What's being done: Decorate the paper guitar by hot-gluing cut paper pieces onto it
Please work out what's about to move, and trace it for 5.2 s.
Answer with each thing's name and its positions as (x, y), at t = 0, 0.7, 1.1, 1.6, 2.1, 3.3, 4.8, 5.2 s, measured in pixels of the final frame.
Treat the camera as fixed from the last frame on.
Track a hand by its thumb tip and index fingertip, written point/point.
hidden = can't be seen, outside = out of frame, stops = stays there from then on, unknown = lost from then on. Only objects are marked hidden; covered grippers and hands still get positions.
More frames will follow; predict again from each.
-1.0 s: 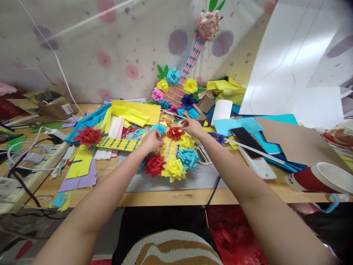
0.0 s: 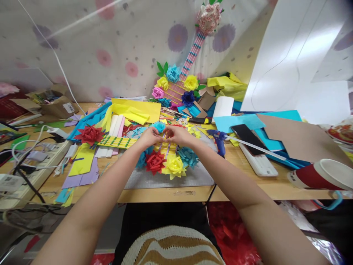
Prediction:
blue hot glue gun: (218, 137) (218, 137) (218, 137) (218, 134) (219, 137) (182, 130) (196, 122) (196, 121)
small yellow paper petal: (163, 136) (161, 138) (162, 137) (153, 138) (156, 138) (159, 139) (142, 133) (146, 135)
left hand: (169, 143)/(158, 134) (161, 141)/(154, 132) (162, 139)/(154, 132) (158, 132)/(152, 131) (159, 133)/(153, 132) (159, 137)/(154, 137) (146, 138)/(141, 134) (146, 138)/(144, 138)
right hand: (165, 142)/(163, 135) (168, 142)/(164, 136) (170, 141)/(167, 135) (204, 141)/(204, 144) (212, 141)/(217, 143) (178, 136)/(185, 140) (191, 126)/(193, 135) (192, 127)/(193, 136)

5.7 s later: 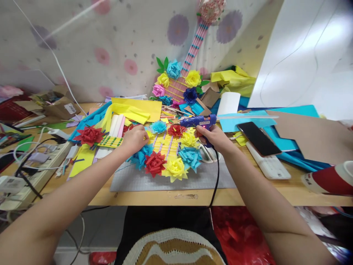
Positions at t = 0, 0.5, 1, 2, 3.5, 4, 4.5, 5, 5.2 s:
blue hot glue gun: (201, 121) (201, 122) (203, 122) (201, 123) (189, 130) stops
left hand: (147, 139)/(147, 141) (148, 137)/(147, 140) (148, 137)/(149, 133) (144, 136)/(149, 127) (161, 137)/(159, 133) stops
right hand: (196, 127)/(198, 136) (197, 127)/(197, 136) (198, 127)/(198, 137) (196, 127)/(198, 137) (185, 136)/(191, 140) (182, 138)/(186, 139) stops

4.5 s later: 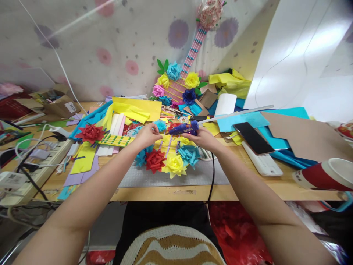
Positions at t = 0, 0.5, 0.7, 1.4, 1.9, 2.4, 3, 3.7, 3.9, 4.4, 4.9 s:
blue hot glue gun: (185, 129) (186, 130) (185, 130) (198, 124) stops
small yellow paper petal: (163, 136) (164, 136) (164, 135) (148, 129) (142, 131) (141, 136) (143, 135) (144, 134) (144, 134) hidden hidden
left hand: (163, 138)/(158, 134) (164, 137)/(159, 134) (163, 136)/(160, 134) (148, 131)/(148, 129) (145, 135)/(140, 133) (141, 137)/(140, 138) (142, 136)/(142, 139) (144, 136)/(143, 139) (142, 135)/(141, 137) (146, 138)/(144, 140) (151, 139)/(146, 140)
right hand: (181, 134)/(185, 135) (182, 135)/(186, 136) (182, 136)/(185, 137) (192, 129)/(198, 136) stops

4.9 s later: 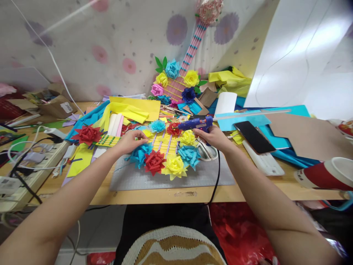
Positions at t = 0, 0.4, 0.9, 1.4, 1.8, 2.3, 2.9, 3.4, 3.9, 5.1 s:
blue hot glue gun: (198, 124) (197, 124) (197, 125) (198, 125) (199, 125) (198, 124) (200, 124) (201, 125) (203, 124) (186, 132)
left hand: (149, 140)/(145, 140) (144, 139)/(143, 138) (143, 136)/(141, 140) (145, 136)/(143, 140) (143, 135)/(147, 131) (143, 135)/(148, 127) (143, 136)/(148, 126) (146, 137)/(148, 121) (132, 122)/(129, 118) (154, 139)/(154, 142)
right hand: (192, 129)/(197, 137) (192, 130)/(197, 136) (192, 131)/(197, 138) (193, 130)/(198, 137) (193, 130)/(198, 137) (193, 130)/(198, 137) (195, 129)/(200, 137) (195, 129)/(201, 137) (198, 129)/(202, 137) (182, 137)/(190, 143)

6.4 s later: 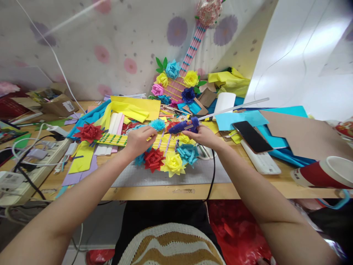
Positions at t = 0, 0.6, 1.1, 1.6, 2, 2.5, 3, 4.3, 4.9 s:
blue hot glue gun: (186, 127) (207, 121) (214, 130) (212, 128) stops
small yellow paper petal: (157, 136) (148, 130) (151, 129) (152, 131) (153, 135) (151, 136) (152, 134) hidden hidden
left hand: (154, 135)/(156, 136) (148, 129)/(147, 129) (153, 130)/(148, 123) (153, 132)/(148, 124) (154, 135)/(148, 123) (151, 133)/(147, 122) (150, 132)/(148, 124) (149, 131)/(146, 120) (149, 131)/(144, 121)
right hand: (181, 132)/(189, 137) (201, 124)/(205, 133) (208, 132)/(212, 133) (208, 132)/(214, 133) (190, 140)/(196, 136) (154, 135)/(152, 129) (155, 134)/(155, 132) (159, 130)/(156, 127) (151, 126)/(156, 118)

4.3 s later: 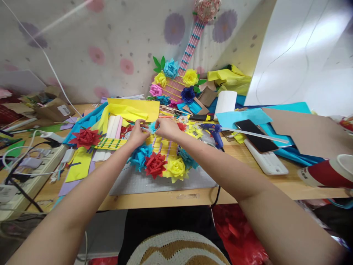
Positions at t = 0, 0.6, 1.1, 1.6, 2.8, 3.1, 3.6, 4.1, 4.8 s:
left hand: (148, 134)/(145, 123) (148, 134)/(143, 123) (149, 133)/(143, 124) (148, 133)/(143, 124) (137, 127)/(131, 119) (122, 116)/(118, 113) (159, 142)/(161, 134) (159, 141)/(161, 133) (162, 138)/(165, 132)
right hand: (159, 133)/(156, 130) (151, 129)/(155, 121) (151, 130)/(155, 120) (150, 134)/(154, 124) (153, 132)/(151, 125) (168, 134)/(168, 132) (166, 143)/(165, 137) (168, 140)/(167, 135) (171, 136)/(168, 133)

